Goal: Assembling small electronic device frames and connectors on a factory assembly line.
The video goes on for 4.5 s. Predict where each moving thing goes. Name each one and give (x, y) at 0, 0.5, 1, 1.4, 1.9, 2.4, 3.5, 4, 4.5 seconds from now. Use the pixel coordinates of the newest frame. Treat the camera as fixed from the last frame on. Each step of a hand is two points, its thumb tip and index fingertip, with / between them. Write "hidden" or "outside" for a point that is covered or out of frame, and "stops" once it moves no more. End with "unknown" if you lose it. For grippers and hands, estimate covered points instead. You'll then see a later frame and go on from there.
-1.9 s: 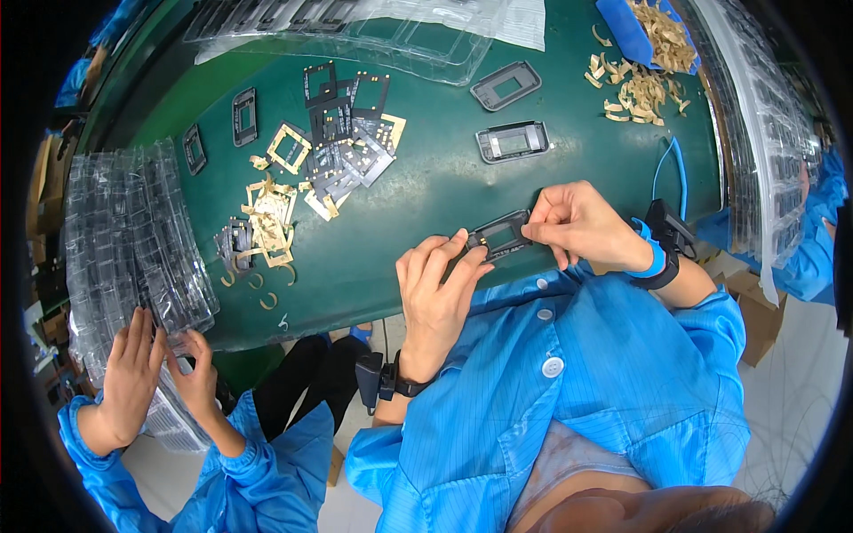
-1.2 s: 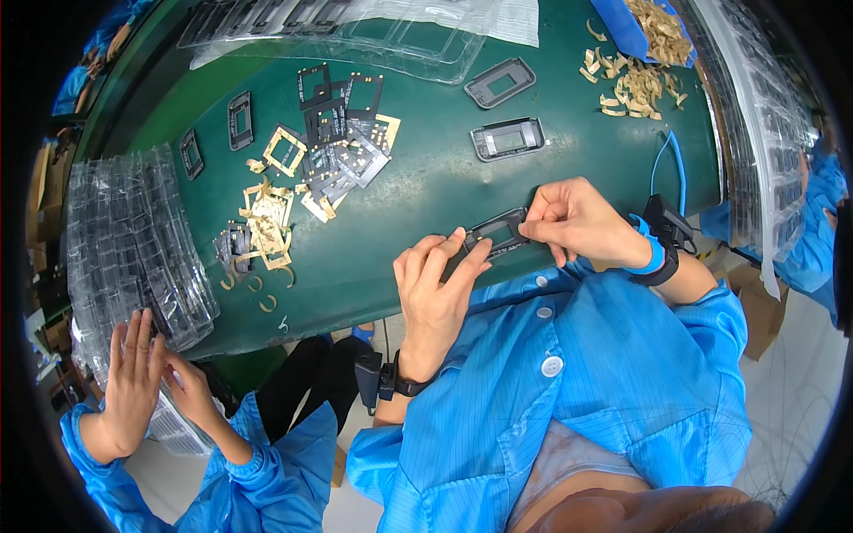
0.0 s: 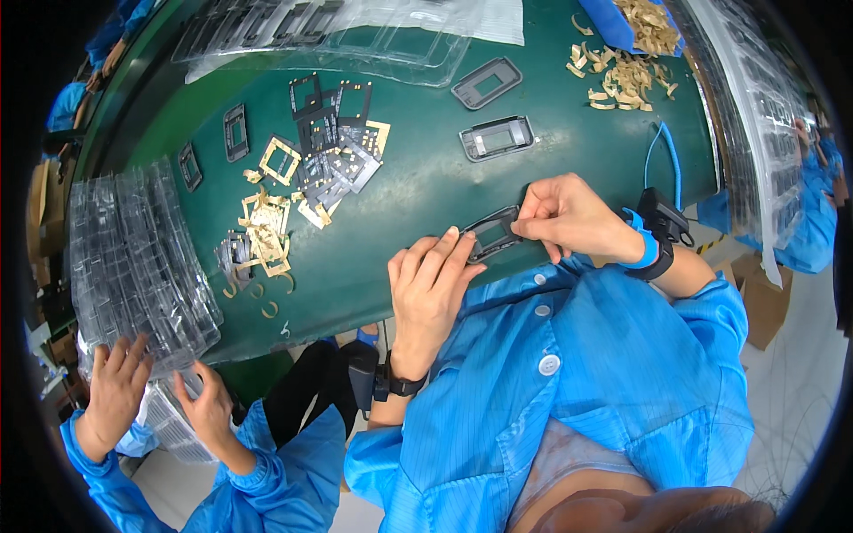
black plastic device frame with adhesive film: (490, 235) (457, 225) (468, 231) (482, 232) (466, 230) (452, 205) (484, 226) (473, 226) (471, 239)
left hand: (476, 270)/(471, 235) (437, 246)/(436, 226) (458, 256)/(459, 237) (473, 259)/(478, 244) (451, 258)/(446, 245) (418, 229)/(430, 211) (474, 248)/(467, 228) (459, 250)/(453, 232) (465, 257)/(454, 239)
right hand: (516, 229)/(528, 231) (485, 223)/(496, 225) (492, 222)/(501, 225) (507, 227)/(515, 228) (485, 220)/(494, 223) (474, 209)/(497, 212) (501, 216)/(513, 219) (498, 217)/(503, 221) (491, 265)/(483, 220)

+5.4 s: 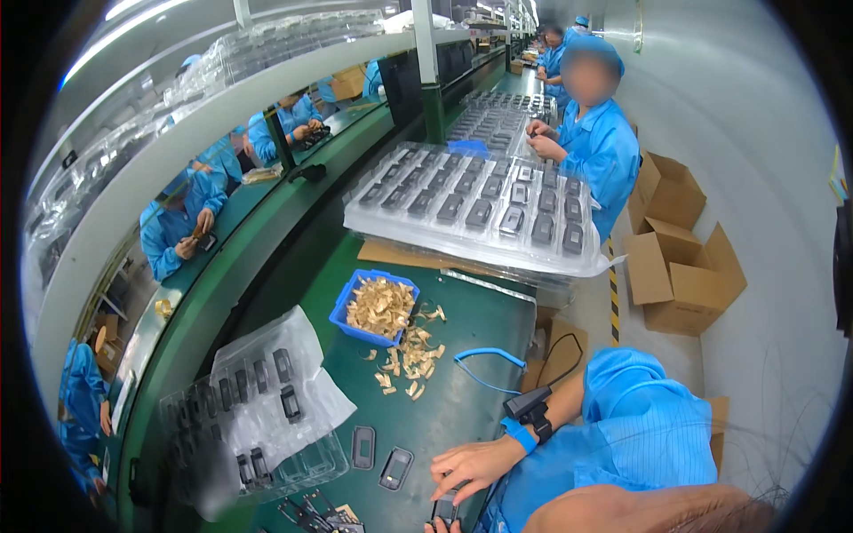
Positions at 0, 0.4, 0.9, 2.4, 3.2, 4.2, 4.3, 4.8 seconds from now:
left hand: (453, 524)/(447, 516) (462, 509)/(445, 502) (448, 511)/(429, 504) (476, 500)/(453, 491) (467, 501)/(444, 494) (472, 503)/(452, 505) stops
right hand: (461, 506)/(436, 497) (468, 505)/(442, 501) (460, 508)/(434, 502) (477, 497)/(442, 495) (473, 506)/(439, 496) (464, 497)/(441, 493) (468, 500)/(444, 491) (327, 396)/(273, 271)

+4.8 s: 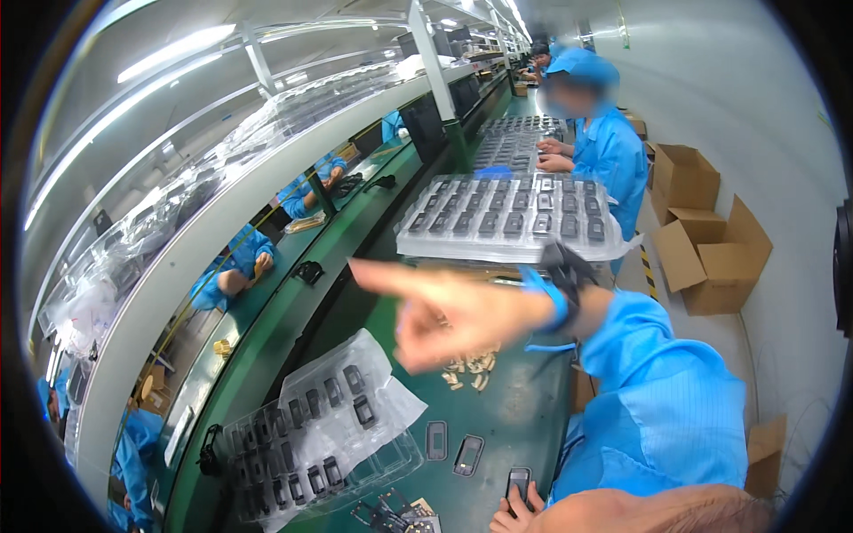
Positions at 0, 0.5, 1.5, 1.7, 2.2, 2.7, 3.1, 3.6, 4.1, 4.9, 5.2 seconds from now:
black plastic device frame with adhesive film: (517, 489) (526, 490) (525, 484) (524, 485) (508, 493) (501, 491) (477, 496) (510, 487) (501, 494) (508, 498) (520, 485)
left hand: (535, 490)/(515, 488) (536, 489)/(507, 491) (540, 489)/(503, 490) (538, 491)/(502, 492) (522, 495)/(488, 497) (515, 495)/(484, 497) (490, 494)/(456, 496) (520, 485)/(494, 490) (516, 488)/(486, 497) (519, 497)/(487, 502) (531, 494)/(499, 495)
right hand: (407, 358)/(360, 265) (520, 452)/(515, 445) (541, 470)/(509, 461) (538, 473)/(506, 465) (525, 480)/(493, 469) (312, 204)/(283, 143) (247, 188)/(237, 171) (209, 227)/(179, 213) (137, 401)/(109, 371) (507, 451)/(472, 445) (540, 454)/(505, 450)

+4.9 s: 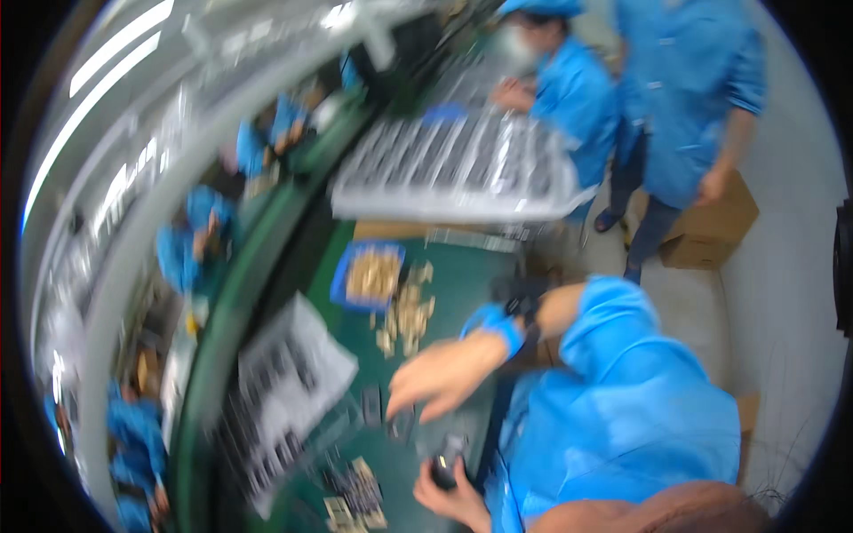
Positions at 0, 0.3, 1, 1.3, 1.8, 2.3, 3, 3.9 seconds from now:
black plastic device frame with adhesive film: (449, 460) (459, 449) (459, 447) (459, 447) (461, 445) (468, 429) (461, 433) (461, 433)
left hand: (460, 459)/(429, 462) (471, 458)/(438, 457) (472, 458)/(455, 458) (472, 458)/(456, 456) (475, 456)/(453, 452) (481, 440)/(454, 441) (473, 442)/(449, 444) (471, 442)/(447, 444)
right hand: (429, 424)/(394, 416) (476, 421)/(442, 414) (469, 436)/(429, 432) (471, 434)/(431, 431) (476, 419)/(456, 424) (484, 405)/(459, 416) (476, 407)/(457, 416) (472, 407)/(456, 416)

